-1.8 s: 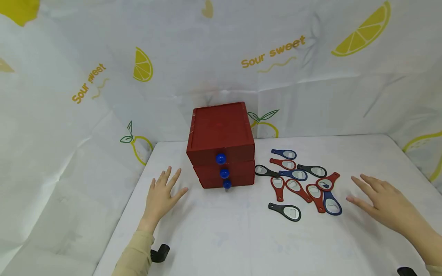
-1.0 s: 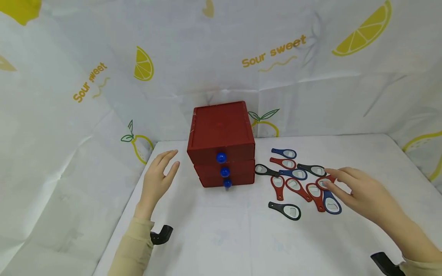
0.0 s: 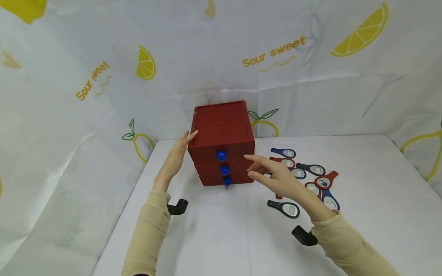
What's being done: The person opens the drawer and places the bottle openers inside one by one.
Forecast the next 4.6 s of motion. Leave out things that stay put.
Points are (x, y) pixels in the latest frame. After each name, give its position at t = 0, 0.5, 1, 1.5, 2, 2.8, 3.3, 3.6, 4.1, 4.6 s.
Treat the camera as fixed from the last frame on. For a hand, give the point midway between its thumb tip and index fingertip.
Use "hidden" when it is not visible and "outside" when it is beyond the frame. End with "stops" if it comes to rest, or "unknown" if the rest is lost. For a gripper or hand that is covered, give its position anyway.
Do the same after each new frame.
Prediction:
red top drawer with blue knob: (221, 153) (221, 153) (222, 153) (223, 151) (223, 153) (225, 163) (226, 170) (227, 173) (229, 178) (229, 178)
right hand: (253, 166) (232, 158) (226, 157) (226, 153) (226, 154) (230, 168) (233, 180) (235, 186) (237, 194) (237, 194)

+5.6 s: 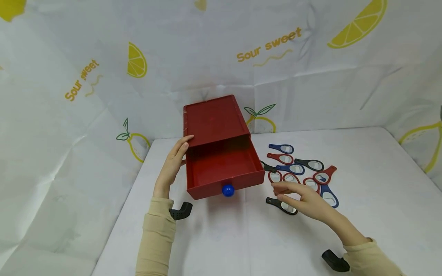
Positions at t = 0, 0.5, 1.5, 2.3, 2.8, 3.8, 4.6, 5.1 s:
black bottle opener: (282, 205) (282, 205) (282, 206) (292, 162) (274, 145) (223, 146) (216, 164) (217, 166)
right hand: (280, 194) (291, 200) (296, 209) (314, 171) (292, 151) (239, 150) (228, 164) (230, 168)

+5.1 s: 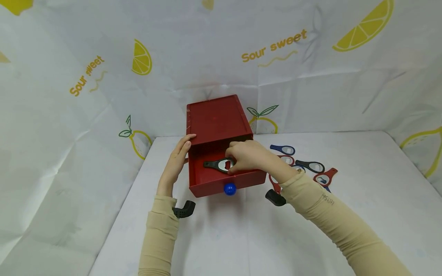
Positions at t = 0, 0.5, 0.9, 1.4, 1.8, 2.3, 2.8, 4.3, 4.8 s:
right hand: (233, 167) (233, 167) (229, 163) (239, 155) (268, 143) (299, 153) (323, 164) (331, 184) (334, 179)

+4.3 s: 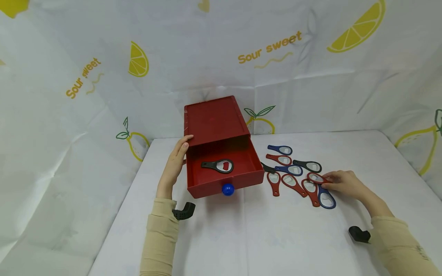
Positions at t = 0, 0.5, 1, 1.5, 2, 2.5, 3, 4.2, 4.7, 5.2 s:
red bottle opener: (320, 179) (323, 175) (319, 162) (306, 149) (278, 143) (246, 146) (228, 157) (223, 165) stops
right hand: (328, 183) (331, 178) (328, 165) (314, 153) (287, 146) (255, 148) (235, 158) (231, 163) (233, 163) (231, 159)

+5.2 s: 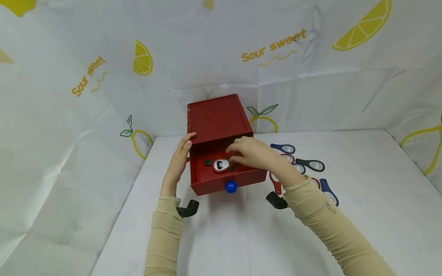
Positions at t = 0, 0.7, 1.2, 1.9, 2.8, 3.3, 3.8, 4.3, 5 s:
blue bottle opener: (328, 192) (328, 192) (328, 192) (328, 192) (329, 194) (329, 193) (332, 193) (328, 180) (294, 149)
right hand: (234, 157) (250, 148) (286, 143) (325, 169) (331, 200) (337, 200) (338, 199) (336, 187) (304, 156)

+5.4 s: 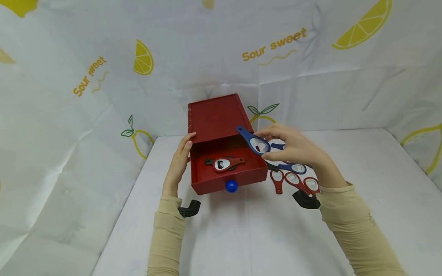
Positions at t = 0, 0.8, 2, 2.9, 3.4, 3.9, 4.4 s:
blue bottle opener: (255, 142) (234, 157) (230, 160) stops
right hand: (265, 146) (243, 159) (238, 157) (286, 148) (308, 162) (313, 181) (318, 188)

